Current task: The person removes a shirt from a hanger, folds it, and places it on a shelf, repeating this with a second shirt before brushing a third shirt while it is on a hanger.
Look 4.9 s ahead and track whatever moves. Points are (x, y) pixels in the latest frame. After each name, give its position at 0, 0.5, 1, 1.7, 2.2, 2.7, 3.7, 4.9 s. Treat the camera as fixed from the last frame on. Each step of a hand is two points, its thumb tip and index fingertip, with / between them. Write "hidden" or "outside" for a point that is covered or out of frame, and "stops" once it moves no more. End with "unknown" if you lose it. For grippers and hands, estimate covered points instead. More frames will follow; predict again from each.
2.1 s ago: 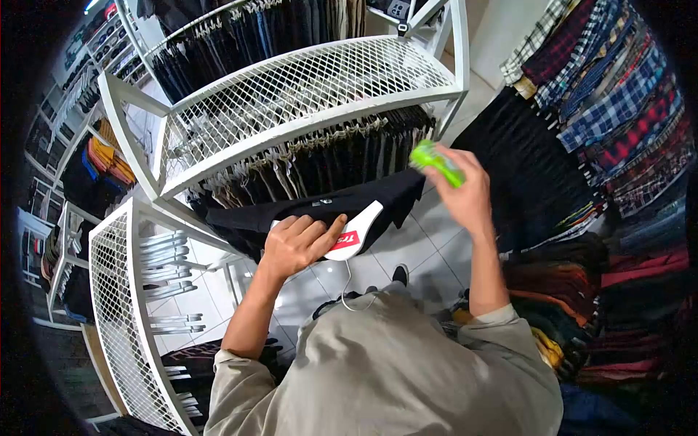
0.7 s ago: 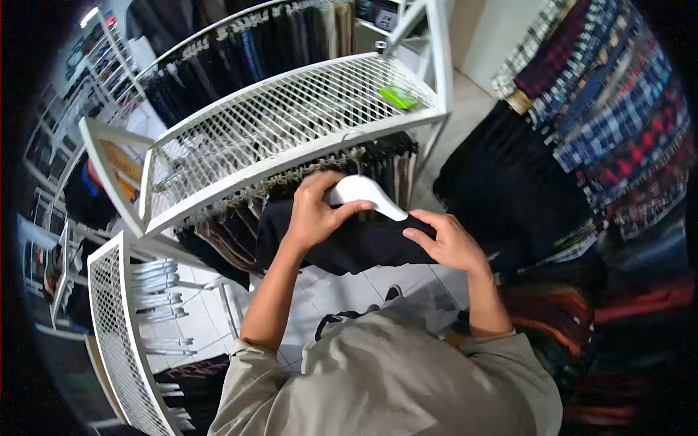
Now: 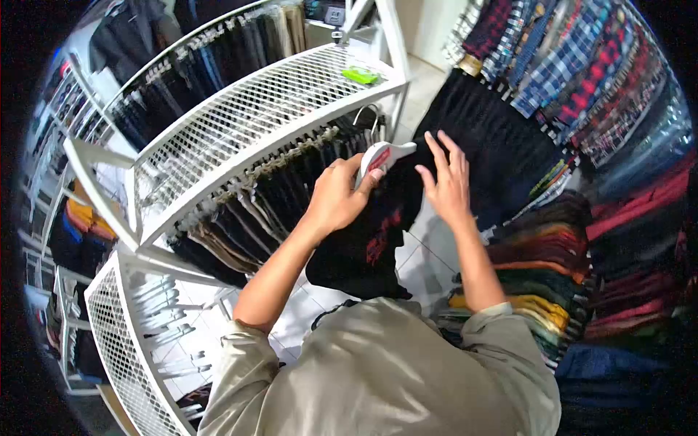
black T-shirt with red and blue graphic: (369, 234) (318, 217) (209, 103) (235, 136) (239, 140) (233, 131) (231, 131) (222, 132)
white hanger with red label: (377, 159) (304, 136) (190, 8) (215, 82) (218, 86) (216, 85) hidden hidden
left hand: (377, 174)/(370, 162) (260, 213)/(244, 200) (144, 55)/(135, 60) (191, 95)/(182, 107) (178, 109)/(180, 118) (173, 95)/(173, 103) (172, 101)/(168, 105) (219, 170)/(214, 174)
right hand: (422, 166)/(429, 136) (370, 137)/(371, 118) outside (211, 76)/(217, 75) (207, 73)/(209, 67) (202, 75)/(201, 71) (224, 74)/(223, 75) (263, 69)/(267, 63)

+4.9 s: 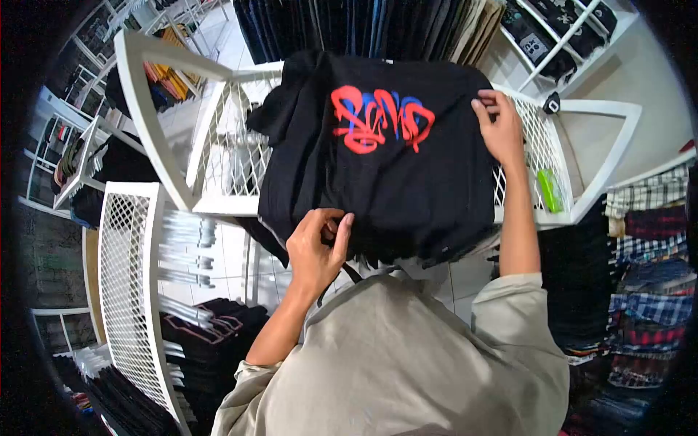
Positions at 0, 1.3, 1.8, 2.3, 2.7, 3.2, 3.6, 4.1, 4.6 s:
black T-shirt with red and blue graphic: (380, 158) (380, 177) (381, 170) (384, 150) (380, 141) (383, 136) (391, 136) (385, 142) (385, 142)
white hanger with red label: hidden hidden hidden (359, 208) (357, 203) (403, 223) (399, 221) (398, 214) (350, 224)
left hand: (349, 219)/(339, 218) (337, 302)/(340, 310) (352, 240)/(314, 205) (282, 151)/(281, 103) (329, 202)/(342, 184) (329, 198)/(340, 176) (326, 200)/(332, 177) (325, 228)/(316, 219) (354, 261)/(351, 253)
right hand: (476, 102)/(483, 96) (415, 275)/(422, 264) (469, 236)/(467, 224) (459, 105)/(464, 99) (349, 202)/(367, 190) (409, 264)/(424, 251) (442, 306)/(456, 295) (438, 310)/(445, 292) (427, 292)/(426, 271)

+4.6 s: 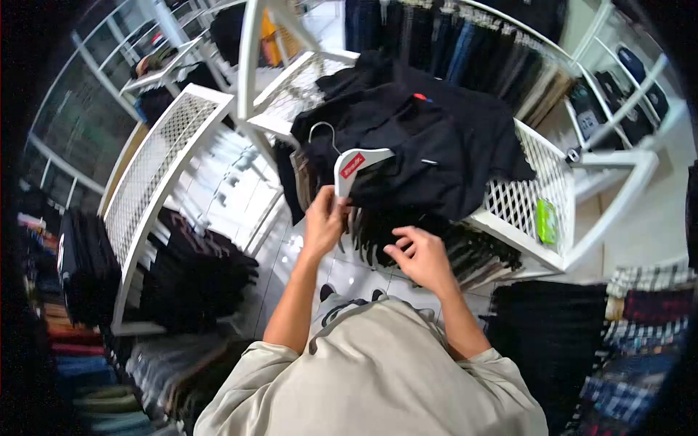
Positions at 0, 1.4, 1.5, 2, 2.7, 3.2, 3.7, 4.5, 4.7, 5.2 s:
black T-shirt with red and blue graphic: (414, 142) (414, 142) (414, 142) (414, 142) (414, 142) (414, 142) (414, 142) (407, 153) (409, 161) (414, 124)
white hanger with red label: (352, 165) (171, 222) (168, 220) (174, 209) (186, 195) (191, 199) hidden hidden hidden hidden
left hand: (342, 196)/(344, 192) (177, 239)/(184, 231) (174, 235)/(181, 227) (180, 227)/(185, 217) (190, 211)/(195, 203) (200, 229)/(211, 224) (247, 180)/(260, 174) (399, 56)/(396, 55) (394, 57)/(380, 59) (382, 23)/(376, 22)
right hand: (390, 249)/(398, 232) (186, 231)/(189, 227) (181, 227)/(184, 223) (185, 220)/(187, 211) (199, 205)/(204, 202) (220, 229)/(225, 219) (317, 184)/(320, 173) (484, 90)/(488, 91) (479, 98)/(485, 106) (500, 68)/(508, 73)

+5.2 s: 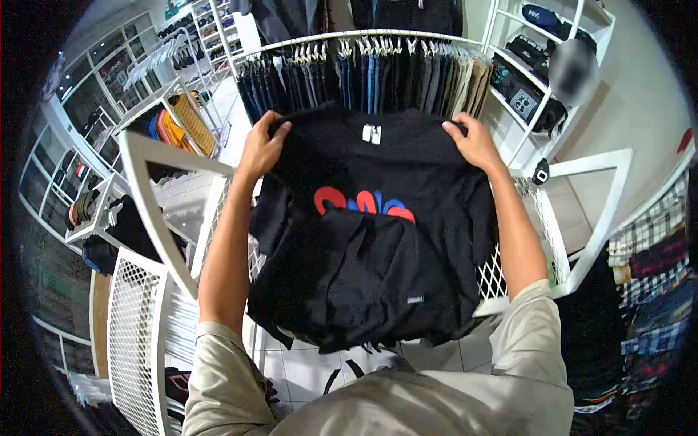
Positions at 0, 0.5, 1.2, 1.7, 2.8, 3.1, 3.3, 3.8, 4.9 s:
black T-shirt with red and blue graphic: (369, 227) (352, 375) outside (478, 413) outside (431, 422) (455, 415) outside (304, 366)
left hand: (288, 125)/(281, 124) (123, 330)/(110, 296) outside/(164, 422) (346, 367)/(357, 351) outside outside/(405, 417) outside outside (109, 291)/(111, 269)
right hand: (444, 124)/(453, 122) (628, 277)/(637, 252) (644, 383)/(655, 364) outside/(603, 435) outside outside (541, 427)/(564, 405) outside/(426, 431) (490, 355)/(492, 349)

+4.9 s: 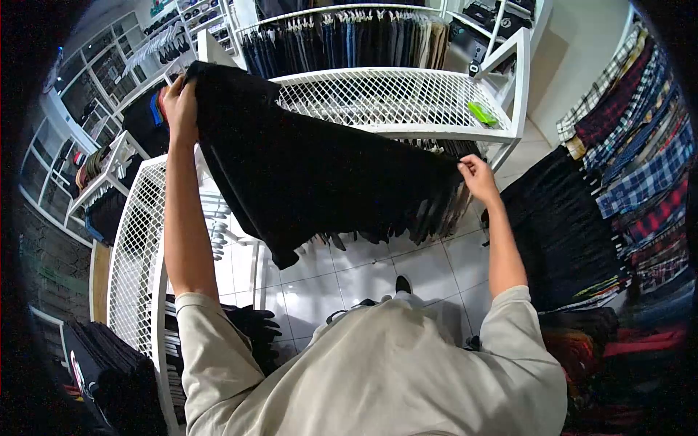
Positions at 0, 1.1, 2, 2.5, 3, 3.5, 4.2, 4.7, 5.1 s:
black T-shirt with red and blue graphic: (311, 174) (348, 72) (363, 91) (359, 135) (352, 127) (357, 113) (346, 93) (339, 123) (334, 100)
left hand: (194, 77)/(197, 71) (220, 4)/(211, 11) (256, 49)/(256, 55) (248, 91)/(253, 88) (256, 99)/(259, 91) (249, 71)/(249, 66) (265, 127)/(256, 123) (309, 193)/(305, 197) (265, 146)/(267, 146)
right hand: (458, 165)/(460, 163) (484, 23)/(487, 22) (444, 62)/(443, 59) (445, 73)/(444, 72) (445, 81)/(447, 82) (452, 70)/(458, 67) (334, 125)/(333, 118) (336, 146)/(326, 130) (357, 140)/(345, 122)

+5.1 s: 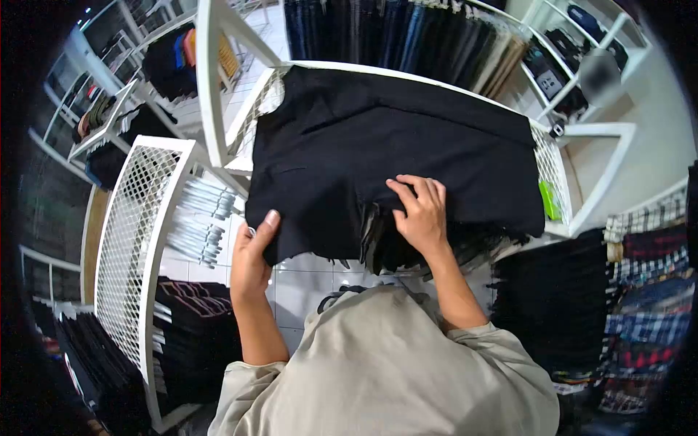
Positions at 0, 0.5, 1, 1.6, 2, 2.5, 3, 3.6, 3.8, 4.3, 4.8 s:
green lint brush: (549, 201) (549, 201) (549, 201) (570, 183) (579, 182) (579, 182) (579, 182) (579, 182) (579, 182) hidden hidden
black T-shirt with red and blue graphic: (387, 163) (423, 135) (443, 128) (480, 132) (469, 129) (471, 126) (480, 125) (480, 125) (481, 127) (460, 129) (453, 122)
left hand: (270, 216)/(275, 205) (255, 109)/(272, 95) (326, 37)/(319, 48) (529, 187)/(530, 177) (511, 147)/(510, 140) (512, 140)/(510, 133) (533, 175)/(529, 156) (532, 189)/(531, 157) (536, 195)/(537, 179) (534, 194)/(541, 187) (535, 182)/(535, 171)
right hand: (400, 207)/(392, 182) (535, 212)/(537, 200) (535, 145)/(542, 136) (558, 196)/(571, 181) (548, 165)/(552, 162) (541, 152)/(545, 152) (536, 190)/(539, 184) (542, 190)/(542, 188) (546, 152)/(546, 146) (520, 121)/(516, 120) (522, 103)/(518, 96)

